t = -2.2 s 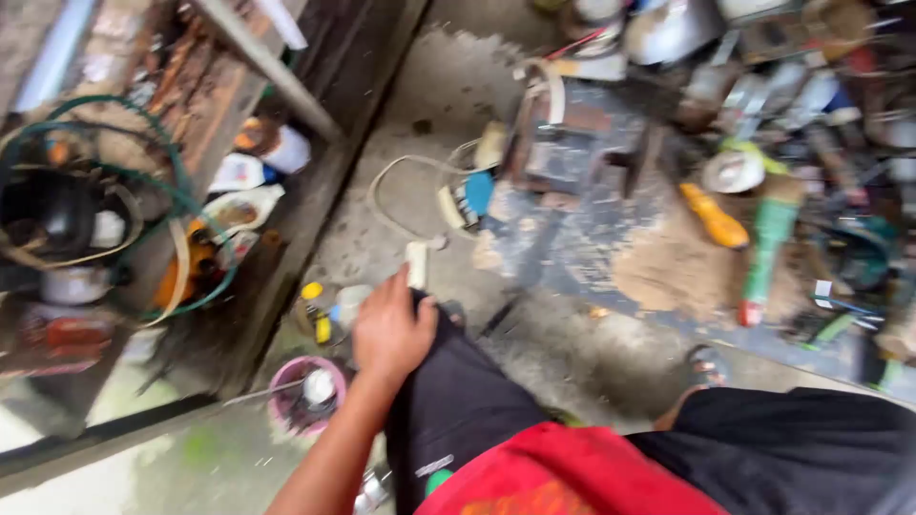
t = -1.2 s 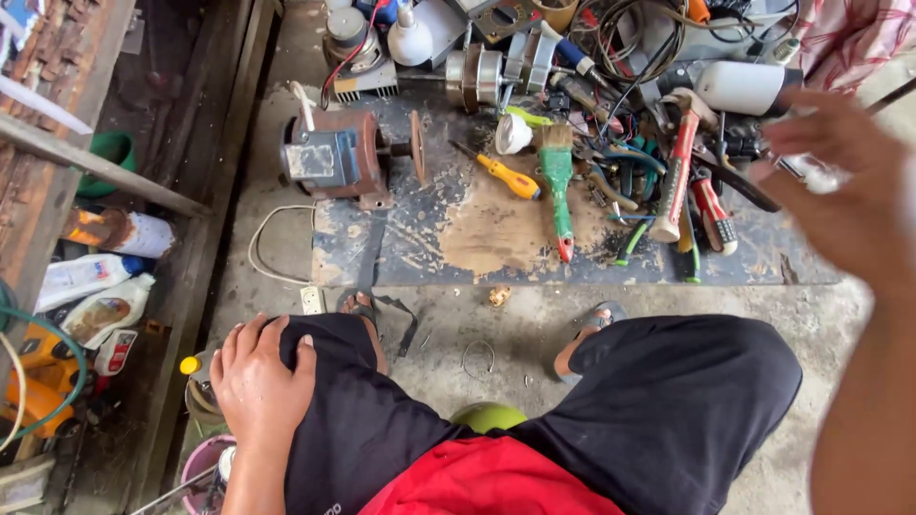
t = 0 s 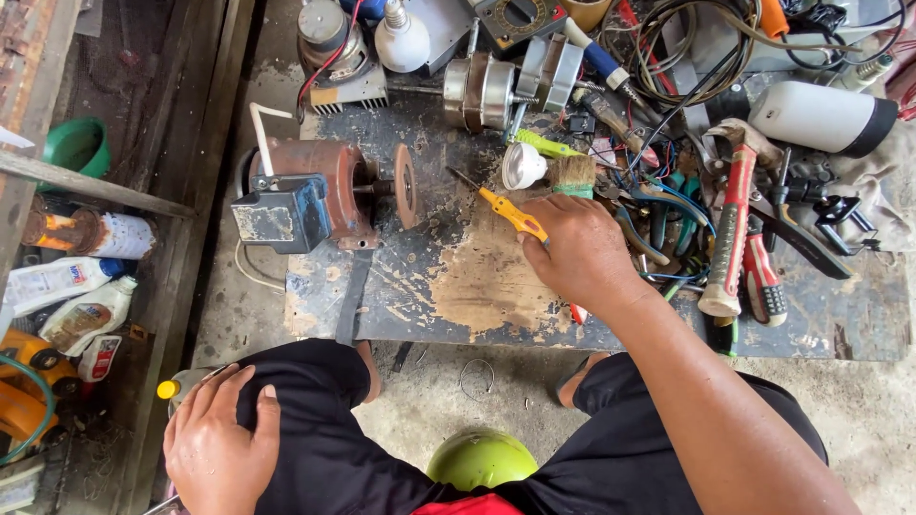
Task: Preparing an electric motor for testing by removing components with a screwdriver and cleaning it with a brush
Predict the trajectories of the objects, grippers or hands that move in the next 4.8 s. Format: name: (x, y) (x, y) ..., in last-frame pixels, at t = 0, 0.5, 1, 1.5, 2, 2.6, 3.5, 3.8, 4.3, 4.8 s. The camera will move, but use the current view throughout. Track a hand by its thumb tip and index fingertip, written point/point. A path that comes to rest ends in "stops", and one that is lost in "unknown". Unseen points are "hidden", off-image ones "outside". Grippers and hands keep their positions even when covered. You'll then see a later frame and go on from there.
left hand: (265, 389)/(251, 371) (254, 396)/(243, 377) (253, 391)/(241, 370) (262, 381)/(253, 361) (266, 379)/(251, 363) (285, 252)/(211, 200) (339, 229)/(261, 183) (336, 227)/(263, 183) (297, 223)/(254, 181) (299, 223)/(258, 184)
right hand: (524, 237)/(522, 207) (413, 296)/(414, 218) (405, 272)/(415, 215) (401, 293)/(411, 215) (406, 294)/(411, 214) (429, 266)/(421, 213) (620, 181)/(637, 143) (638, 184)/(653, 150) (529, 233)/(532, 186) (442, 262)/(435, 207)

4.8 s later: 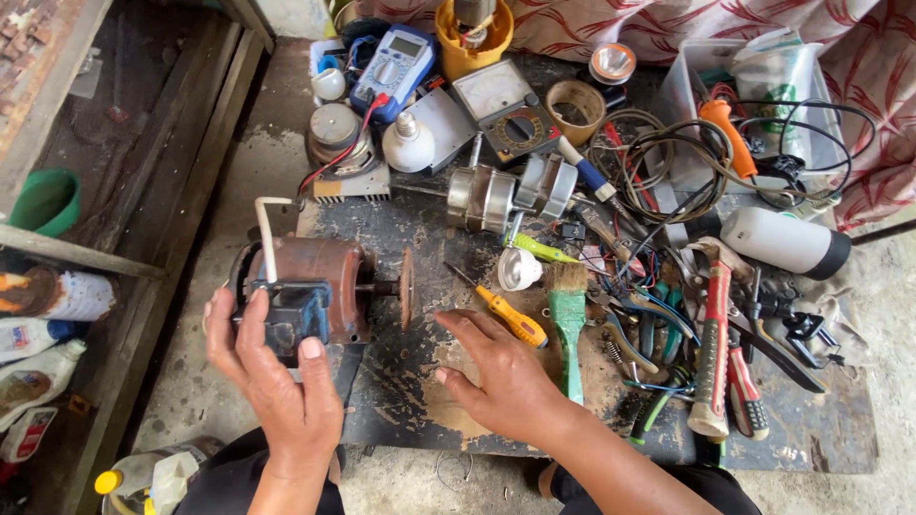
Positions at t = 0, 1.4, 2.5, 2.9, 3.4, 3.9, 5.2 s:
right hand: (443, 370)/(437, 312) (400, 323)/(413, 247) (400, 333)/(409, 251) (402, 331)/(410, 250) (401, 335)/(412, 247) (393, 330)/(411, 246) (413, 364)/(409, 309)

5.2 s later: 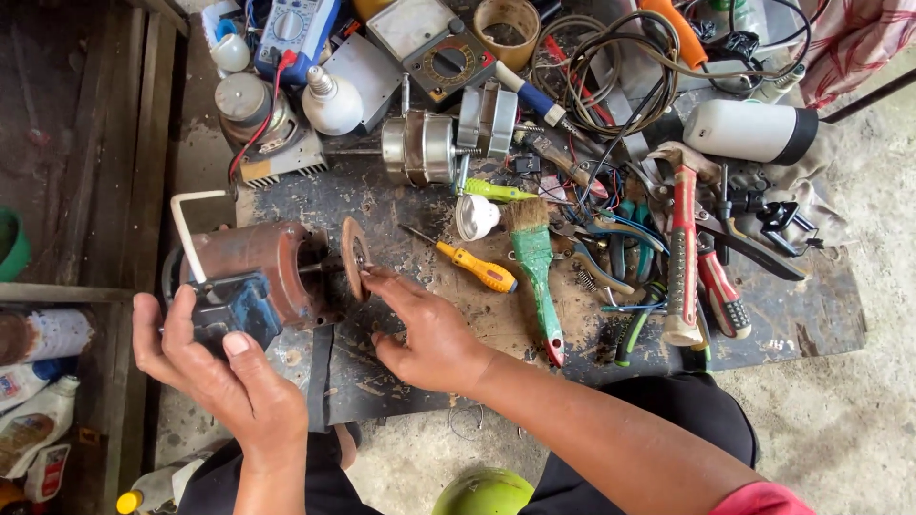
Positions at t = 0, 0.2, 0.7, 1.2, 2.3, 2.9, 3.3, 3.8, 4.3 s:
right hand: (379, 334)/(364, 280) (386, 338)/(365, 275) (389, 334)/(363, 281) (392, 329)/(366, 274) (390, 325)/(366, 294) (395, 325)/(368, 292) stops

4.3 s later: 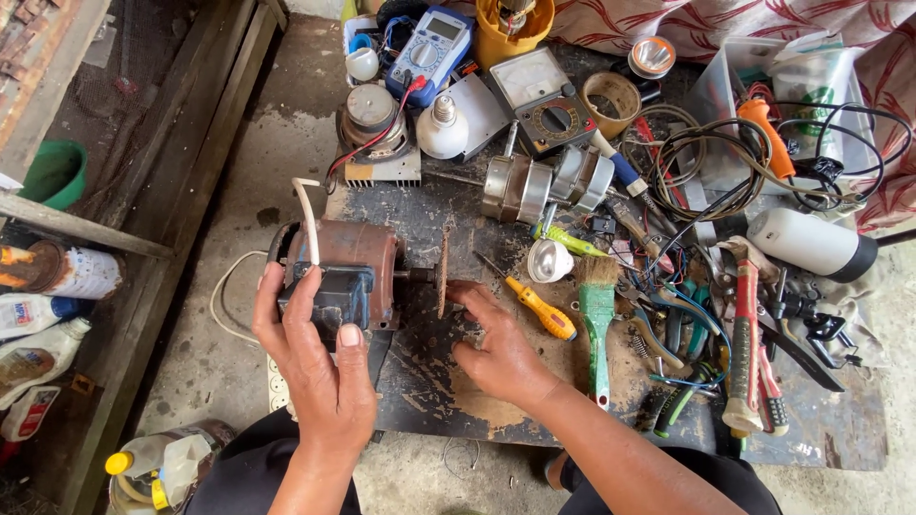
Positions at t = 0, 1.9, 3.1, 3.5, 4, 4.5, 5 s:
right hand: (460, 343)/(443, 297) (497, 245)/(495, 239) (444, 221)/(450, 272) (445, 228)/(442, 261) (447, 237)/(452, 264) (449, 229)/(454, 248) (453, 245)/(458, 267)

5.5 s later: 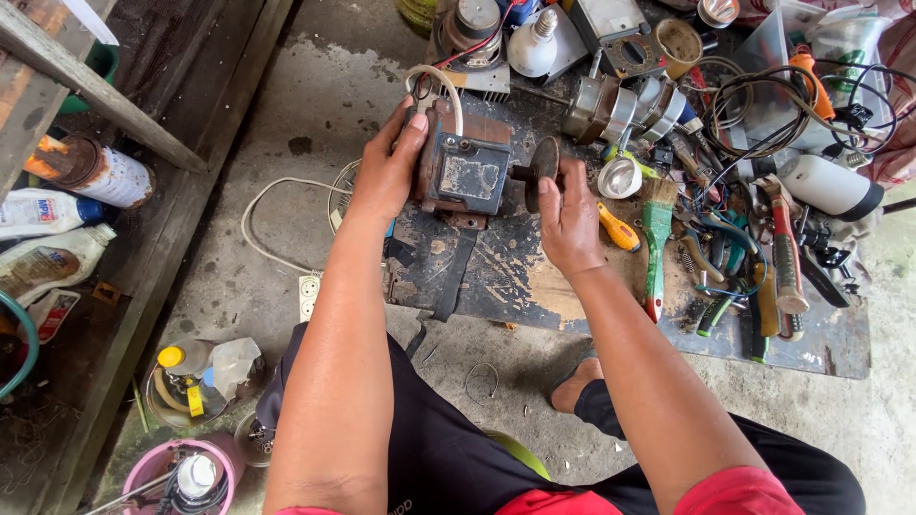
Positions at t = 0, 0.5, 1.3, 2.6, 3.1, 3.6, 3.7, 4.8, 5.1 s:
rusty electric motor with disc: (467, 166) (480, 162) (492, 154) (483, 162) (486, 161) (493, 164) (492, 162) (490, 162) (482, 163)
left hand: (423, 118)/(411, 97) (416, 125)/(407, 112) (360, 114)/(385, 133) (381, 145)/(396, 131) (380, 145)/(396, 134) (384, 144)/(396, 131) (384, 143)/(396, 132) (386, 144)/(392, 131) (365, 142)/(379, 126)
right hand: (552, 179)/(546, 169) (560, 162)/(547, 151) (555, 122)/(527, 155) (544, 161)/(518, 144) (544, 171)/(525, 141) (558, 178)/(555, 135) (556, 185)/(556, 142) (555, 191)/(559, 139) (552, 184)/(544, 140)

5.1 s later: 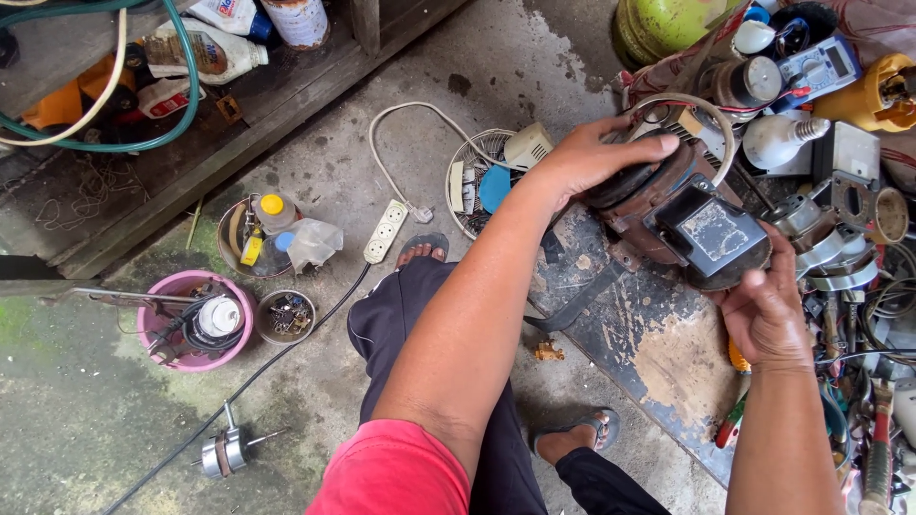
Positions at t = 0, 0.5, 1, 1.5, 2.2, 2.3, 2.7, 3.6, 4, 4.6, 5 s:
left hand: (673, 141)/(633, 124) (631, 82)/(611, 90) (651, 101)/(637, 110) (679, 149)/(660, 141) (679, 150)/(642, 133) (678, 150)/(641, 130) (649, 103)/(635, 110) (670, 144)/(651, 128) (667, 145)/(641, 133) (662, 122)/(633, 108) (653, 113)/(636, 125)
right hand: (752, 273)/(756, 227) (827, 272)/(808, 248) (774, 268)/(761, 244) (757, 267)/(759, 235) (749, 278)/(769, 240) (749, 279)/(768, 240) (826, 291)/(818, 255) (750, 277)/(762, 240) (751, 279)/(770, 248) (846, 298)/(833, 254) (754, 274)/(758, 243)

